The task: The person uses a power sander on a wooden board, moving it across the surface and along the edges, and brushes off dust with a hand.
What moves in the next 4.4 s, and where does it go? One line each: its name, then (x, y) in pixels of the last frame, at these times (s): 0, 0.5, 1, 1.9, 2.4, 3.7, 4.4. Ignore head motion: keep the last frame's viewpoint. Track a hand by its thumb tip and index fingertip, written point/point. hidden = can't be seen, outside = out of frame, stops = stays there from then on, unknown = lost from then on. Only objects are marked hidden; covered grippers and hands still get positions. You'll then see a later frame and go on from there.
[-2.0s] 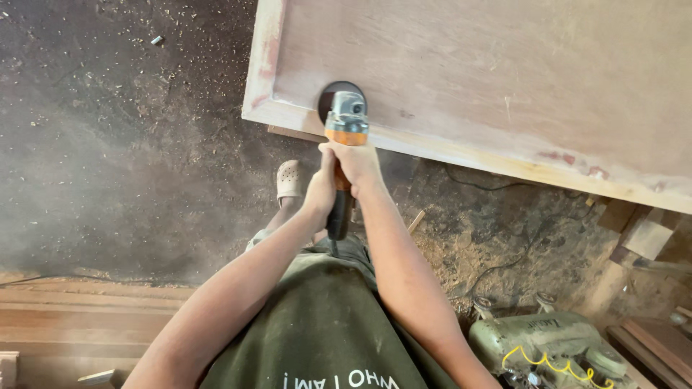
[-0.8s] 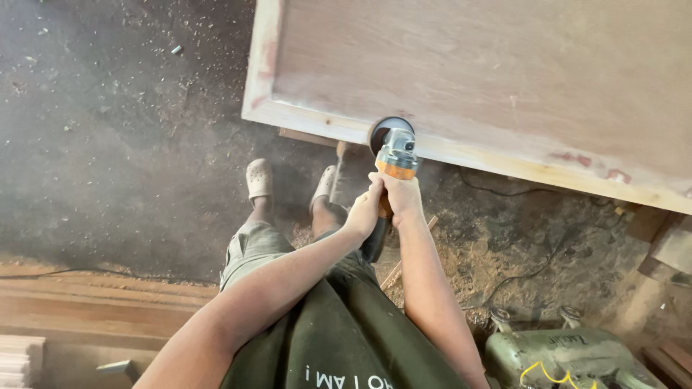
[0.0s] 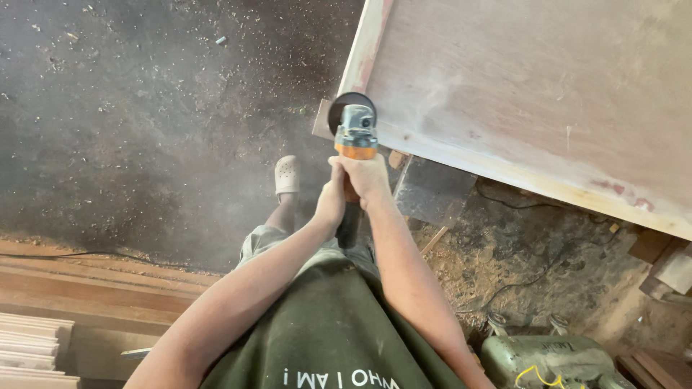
orange and grey disc sander: (356, 150) (348, 166) (452, 197) (447, 191) (403, 171) (409, 176) (425, 166)
left hand: (333, 163)/(356, 175) (328, 183)/(351, 187) (437, 203)/(439, 226) (430, 199)/(433, 219) (381, 180)/(392, 193) (391, 185)/(399, 198) (404, 174)/(410, 194)
right hand: (335, 159)/(341, 152) (333, 178)/(337, 171) (433, 200)/(435, 194) (427, 192)/(433, 182) (383, 174)/(387, 166) (392, 183)/(393, 176) (406, 167)/(408, 161)

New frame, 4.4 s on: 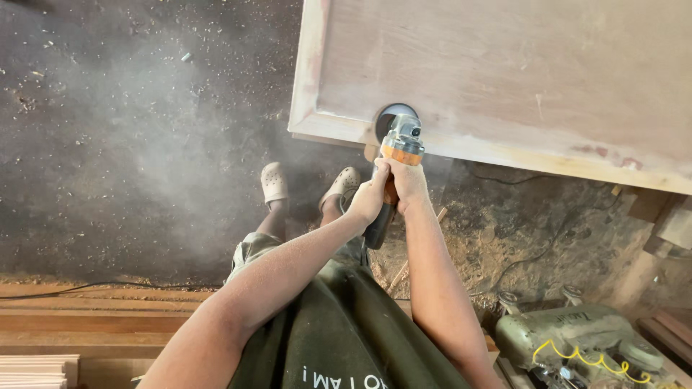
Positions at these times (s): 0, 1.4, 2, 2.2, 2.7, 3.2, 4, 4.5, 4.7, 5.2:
orange and grey disc sander: (402, 156) (320, 140) (419, 175) (495, 193) (562, 191) (493, 168) (412, 144) (361, 144) (404, 159) (488, 183)
left hand: (383, 166)/(393, 186) (304, 160)/(335, 168) (402, 193)/(409, 193) (478, 204)/(492, 217) (552, 200)/(540, 220) (475, 182)/(479, 201) (398, 160)/(416, 171) (346, 165)/(374, 171) (386, 173)/(405, 181) (470, 194)/(477, 209)
right hand: (383, 159)/(385, 153) (304, 155)/(307, 148) (418, 194)/(415, 184) (488, 207)/(485, 200) (547, 194)/(545, 188) (477, 176)/(479, 167) (394, 157)/(394, 151) (347, 160)/(348, 151) (390, 171)/(389, 165) (481, 195)/(479, 191)

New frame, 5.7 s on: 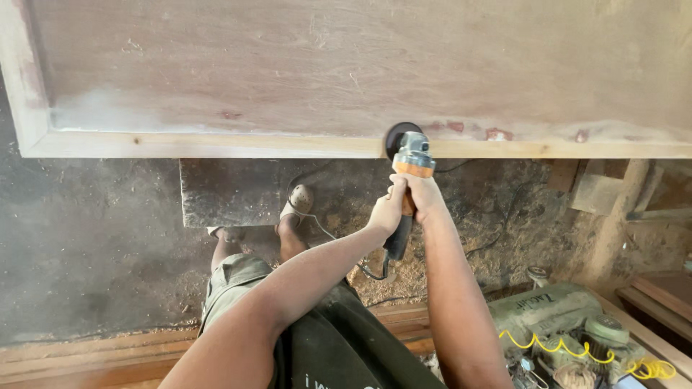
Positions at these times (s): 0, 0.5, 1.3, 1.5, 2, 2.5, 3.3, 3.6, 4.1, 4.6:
orange and grey disc sander: (413, 169) (313, 150) (238, 133) (220, 130) (135, 135) (236, 150) (424, 177) (472, 174) (423, 167) (359, 174)
left hand: (400, 180)/(403, 199) (297, 168)/(326, 183) (222, 152)/(265, 169) (199, 151)/(244, 162) (116, 161)/(176, 172) (216, 171)/(265, 188) (409, 186)/(419, 214) (462, 184)/(456, 199) (408, 180)/(423, 198) (349, 190)/(363, 194)
right hand: (395, 177)/(395, 169) (288, 163)/(292, 148) (213, 148)/(219, 146) (198, 147)/(205, 143) (106, 156)/(127, 150) (210, 167)/(216, 160) (407, 187)/(409, 185) (455, 181)/(455, 177) (408, 179)/(408, 173) (353, 188)/(354, 182)

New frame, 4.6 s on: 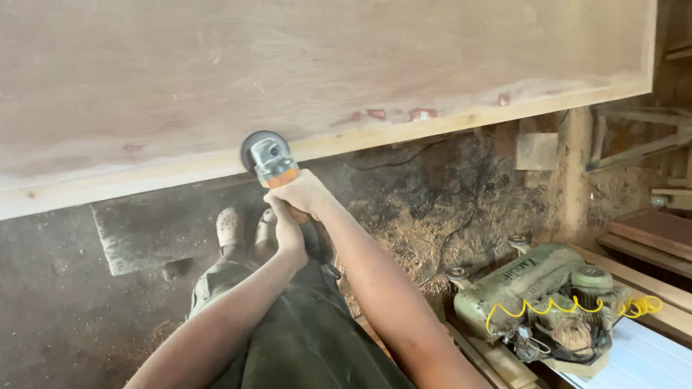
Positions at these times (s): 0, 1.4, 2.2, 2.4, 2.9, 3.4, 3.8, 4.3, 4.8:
orange and grey disc sander: (281, 176) (370, 148) (261, 159) (271, 169) (360, 171) (420, 147) (373, 141) (314, 152) (317, 173)
left hand: (273, 194)/(298, 196) (358, 164)/(374, 178) (248, 183)/(291, 190) (260, 193)/(292, 190) (349, 188)/(375, 198) (409, 159)/(415, 175) (364, 159)/(379, 170) (303, 171)/(324, 178) (305, 195)/(328, 189)
right hand: (271, 191)/(275, 185) (353, 161)/(354, 155) (245, 179)/(250, 172) (261, 190)/(264, 184) (349, 186)/(350, 182) (402, 157)/(403, 152) (359, 157)/(359, 148) (296, 169)/(297, 157) (308, 193)/(309, 185)

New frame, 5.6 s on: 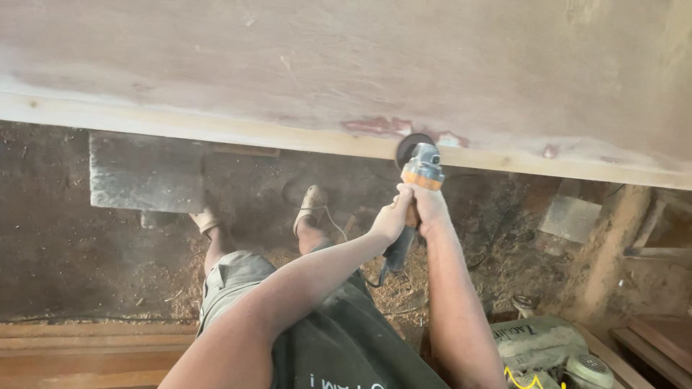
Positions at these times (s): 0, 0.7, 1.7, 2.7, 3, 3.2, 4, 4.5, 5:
orange and grey disc sander: (422, 179) (241, 142) (394, 168) (300, 140) (249, 131) (217, 122) (280, 149) (335, 149) (275, 131)
left hand: (406, 191)/(409, 209) (218, 158)/(262, 178) (376, 176)/(381, 200) (284, 155)/(310, 170) (229, 148)/(270, 167) (193, 140)/(240, 158) (261, 167)/(300, 190) (318, 163)/(336, 182) (256, 148)/(284, 167)
right hand: (403, 187)/(405, 181) (215, 155)/(222, 147) (374, 172)/(373, 171) (271, 149)/(277, 139) (224, 142)/(230, 137) (193, 136)/(202, 135) (255, 164)/(260, 155) (313, 158)/(317, 150) (250, 136)/(253, 138)

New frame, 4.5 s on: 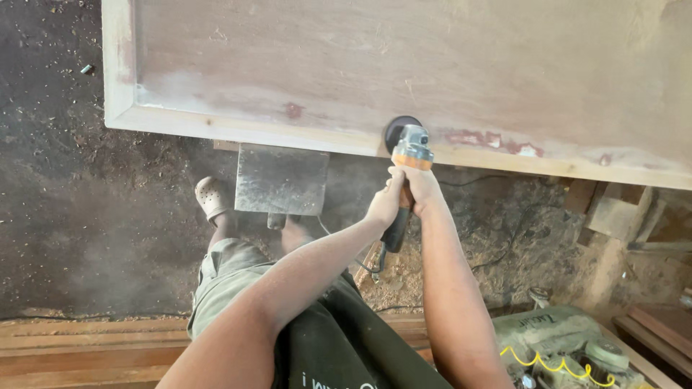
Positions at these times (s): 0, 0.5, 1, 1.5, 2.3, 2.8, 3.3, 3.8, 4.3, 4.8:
orange and grey disc sander: (412, 161) (363, 144) (306, 135) (311, 167) (436, 175) (339, 149) (294, 136) (272, 134) (223, 132) (324, 150)
left hand: (398, 174)/(403, 190) (346, 159)/(359, 175) (288, 151)/(317, 169) (294, 182)/(320, 190) (421, 182)/(418, 202) (323, 165)/(345, 181) (279, 151)/(307, 163) (252, 150)/(288, 169) (208, 163)/(247, 168) (301, 161)/(320, 184)
right hand: (394, 169)/(396, 161) (345, 149)/(344, 150) (286, 147)/(290, 145) (292, 180)/(295, 172) (418, 178)/(418, 177) (321, 159)/(321, 152) (272, 148)/(276, 141) (252, 147)/(255, 137) (201, 155)/(208, 147) (300, 156)/(302, 154)

